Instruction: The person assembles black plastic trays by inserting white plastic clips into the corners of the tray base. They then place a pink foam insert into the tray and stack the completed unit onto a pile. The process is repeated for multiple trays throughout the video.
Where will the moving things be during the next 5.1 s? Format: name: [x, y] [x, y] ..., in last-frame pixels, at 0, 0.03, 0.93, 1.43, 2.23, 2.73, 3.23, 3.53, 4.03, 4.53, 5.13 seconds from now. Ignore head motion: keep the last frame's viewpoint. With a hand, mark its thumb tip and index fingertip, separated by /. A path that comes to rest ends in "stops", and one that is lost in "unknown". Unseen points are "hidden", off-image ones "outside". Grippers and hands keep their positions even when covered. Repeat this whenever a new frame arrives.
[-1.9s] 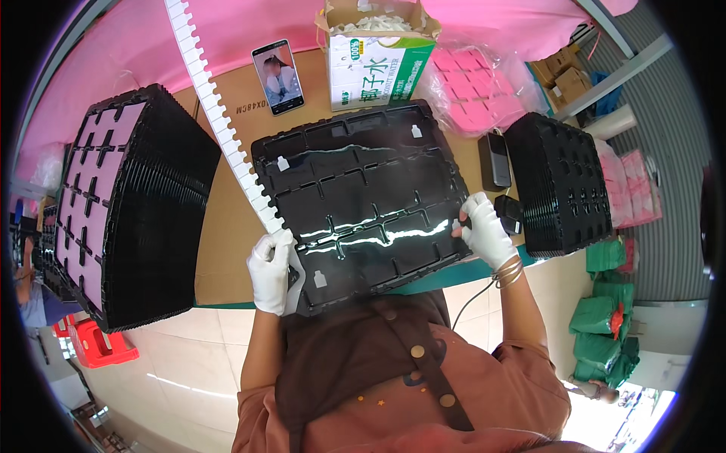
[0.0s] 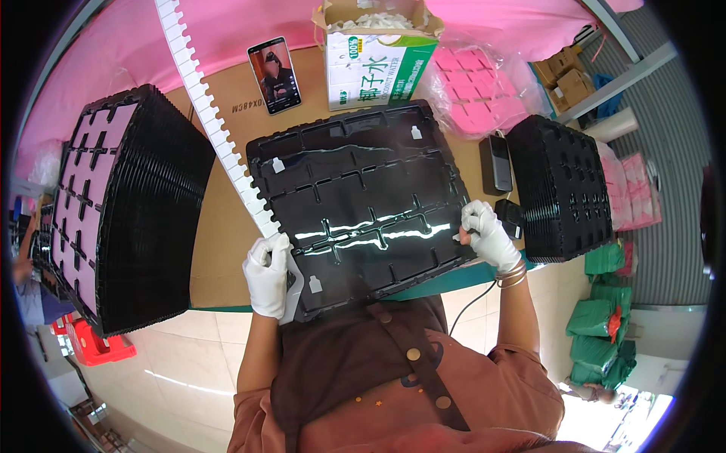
long white strip of adhesive tabs: [217, 134] [217, 133] [220, 129] [220, 126] [218, 129] [216, 126] [222, 115] [234, 110] [234, 113] stops
left hand: [283, 240]/[286, 245] [283, 240]/[286, 245] [291, 244]/[292, 246] [289, 240]/[290, 243] [315, 283]/[313, 280] [284, 277]/[288, 280] [286, 250]/[289, 249] stops
right hand: [468, 236]/[470, 232] [470, 237]/[470, 233] [440, 114]/[443, 95] [417, 270]/[436, 220] [455, 210]/[474, 178] [416, 131]/[413, 127] [418, 131]/[415, 130] [421, 133]/[420, 131] [417, 130]/[416, 124] [419, 130]/[418, 127] [417, 137]/[422, 129]

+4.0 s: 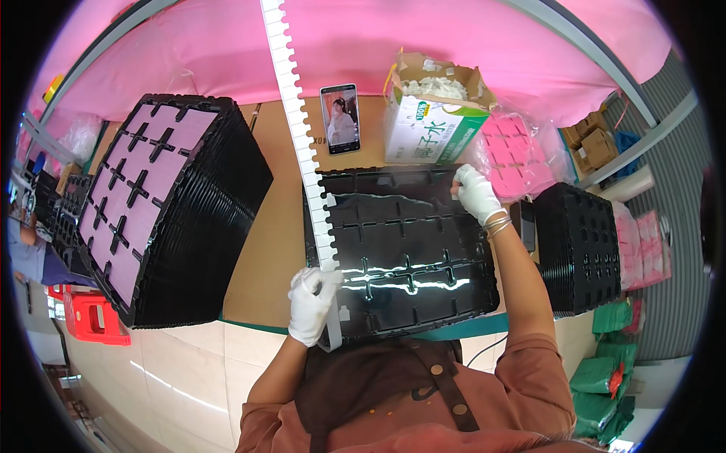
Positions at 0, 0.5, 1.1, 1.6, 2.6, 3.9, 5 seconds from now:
long white strip of adhesive tabs: [302, 147] [302, 149] [301, 151] [301, 154] [302, 155] [282, 160] [285, 175]
left hand: [336, 280]/[336, 281] [337, 279]/[337, 281] [334, 279]/[337, 282] [340, 281]/[336, 283] [335, 281]/[338, 283] [320, 283]/[328, 290] [326, 283]/[332, 288]
right hand: [456, 188]/[457, 183] [459, 189]/[458, 186] [456, 195]/[462, 188] [456, 188]/[458, 185] [471, 196]/[469, 193] [348, 194]/[342, 195] [462, 88]/[453, 79]

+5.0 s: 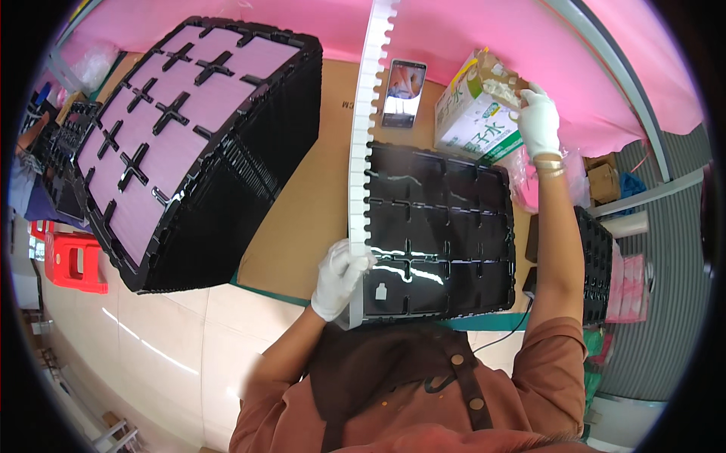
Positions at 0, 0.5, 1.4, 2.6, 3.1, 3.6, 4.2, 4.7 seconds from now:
long white strip of adhesive tabs: [361, 136] [359, 153] [360, 148] [400, 104] stops
pink foam insert sheet: hidden hidden hidden [538, 169] [505, 248] [453, 254] [448, 246] [439, 246]
pink foam cross cutout: hidden hidden hidden hidden [497, 256] [455, 266] [548, 252] [572, 224]
small white tab: [381, 292] [380, 293] [417, 260] hidden hidden hidden hidden hidden
left hand: [365, 258]/[368, 264] [365, 259]/[368, 266] [369, 262]/[370, 263] [307, 244]/[309, 233] [455, 239]/[465, 255] [412, 247]/[405, 250] [392, 231]/[378, 202] [374, 242]/[365, 223]
right hand: [528, 102]/[522, 91] [395, 299]/[389, 294] [428, 252]/[425, 253] [540, 182]/[539, 177] [475, 297]/[468, 294] [459, 272]/[471, 261] [552, 259]/[552, 252] [572, 227]/[573, 227]

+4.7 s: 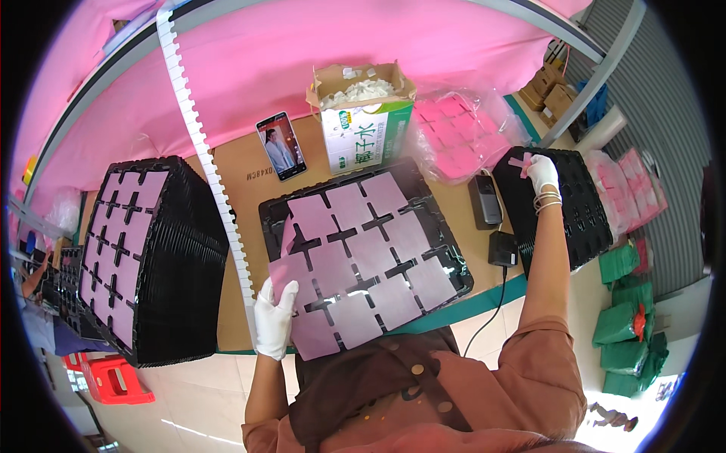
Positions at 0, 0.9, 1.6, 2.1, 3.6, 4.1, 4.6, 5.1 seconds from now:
black plastic tray: [363, 249] [363, 249] [363, 249] [363, 249] [363, 249] [363, 249] [360, 248] [128, 238]
pink foam insert sheet: [361, 263] [353, 266] [367, 252] [364, 250] [359, 252] [362, 253] [362, 248] [126, 240]
left hand: [294, 285]/[286, 271] [290, 289]/[284, 278] [303, 270]/[285, 250] [310, 263]/[295, 235] [309, 261]/[282, 235] [292, 321]/[275, 304] [300, 298]/[276, 291] [113, 353]/[95, 338]
right hand: [525, 168]/[527, 167] [406, 131]/[408, 125] [429, 221]/[435, 215] [431, 221]/[432, 207] [420, 183]/[419, 183] [466, 237]/[474, 232] [457, 233]/[462, 231] [454, 233]/[448, 231]

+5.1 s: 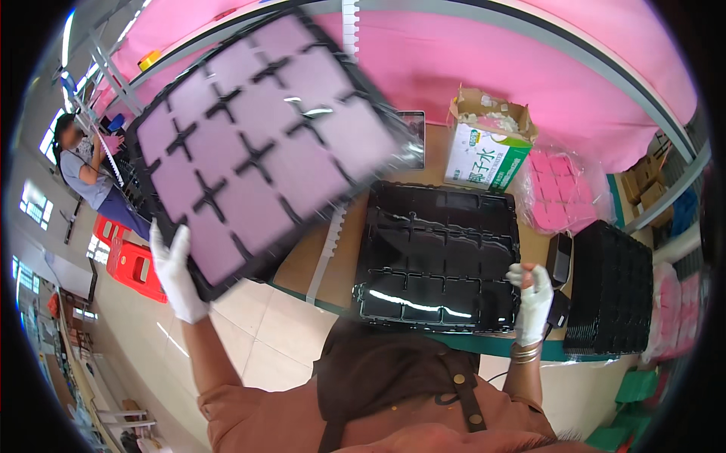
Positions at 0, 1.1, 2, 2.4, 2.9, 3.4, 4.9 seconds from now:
long white strip of adhesive tabs: [344, 204] [346, 154] [326, 162] [369, 157] [350, 160] [365, 157] [361, 162]
black plastic tray: [255, 147] [234, 158] stops
pink foam insert sheet: [252, 147] [231, 155] stops
small white tab: hidden hidden [387, 223] [397, 211] [389, 206] stops
small white tab: hidden hidden hidden hidden hidden [384, 247] [380, 294]
left hand: [183, 228]/[168, 210] [344, 236]/[342, 236] [353, 231]/[357, 233] [368, 243]/[371, 247] [363, 237]/[363, 241] [379, 235]/[380, 242] [382, 231]/[384, 238]
right hand: [526, 269]/[521, 267] [429, 272]/[427, 271] [396, 228]/[398, 226] [397, 207]/[408, 201] [388, 240]/[394, 232] [386, 260]/[390, 256] [403, 262]/[405, 260]

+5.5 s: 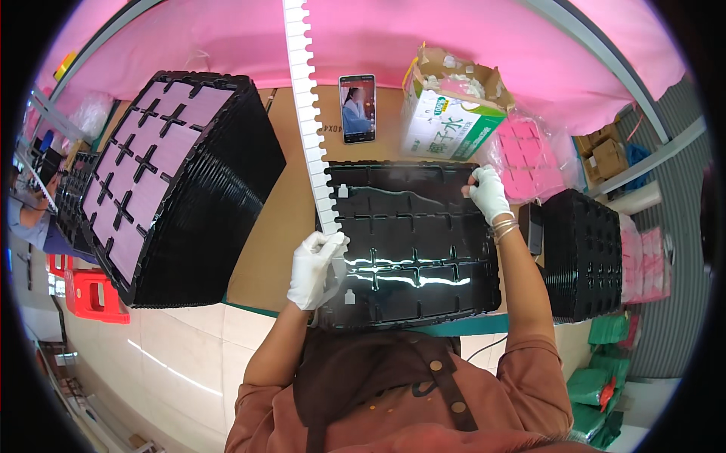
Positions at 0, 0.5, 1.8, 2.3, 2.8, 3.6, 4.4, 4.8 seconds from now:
long white strip of adhesive tabs: [311, 136] [310, 136] [289, 134] [291, 138] stops
small white tab: hidden hidden [476, 287] [477, 286] [477, 287] [479, 290] [478, 291] [496, 281]
left hand: [340, 236]/[340, 242] [338, 235]/[338, 237] [320, 246]/[324, 244] [323, 246]/[327, 244] [323, 243]/[328, 246] stops
right hand: [469, 191]/[473, 185] [430, 206]/[434, 200] [479, 284]/[486, 278] [483, 290]/[485, 276] [481, 285]/[481, 278] [492, 285]/[488, 280] [486, 291]/[485, 290] [501, 278]/[502, 275]

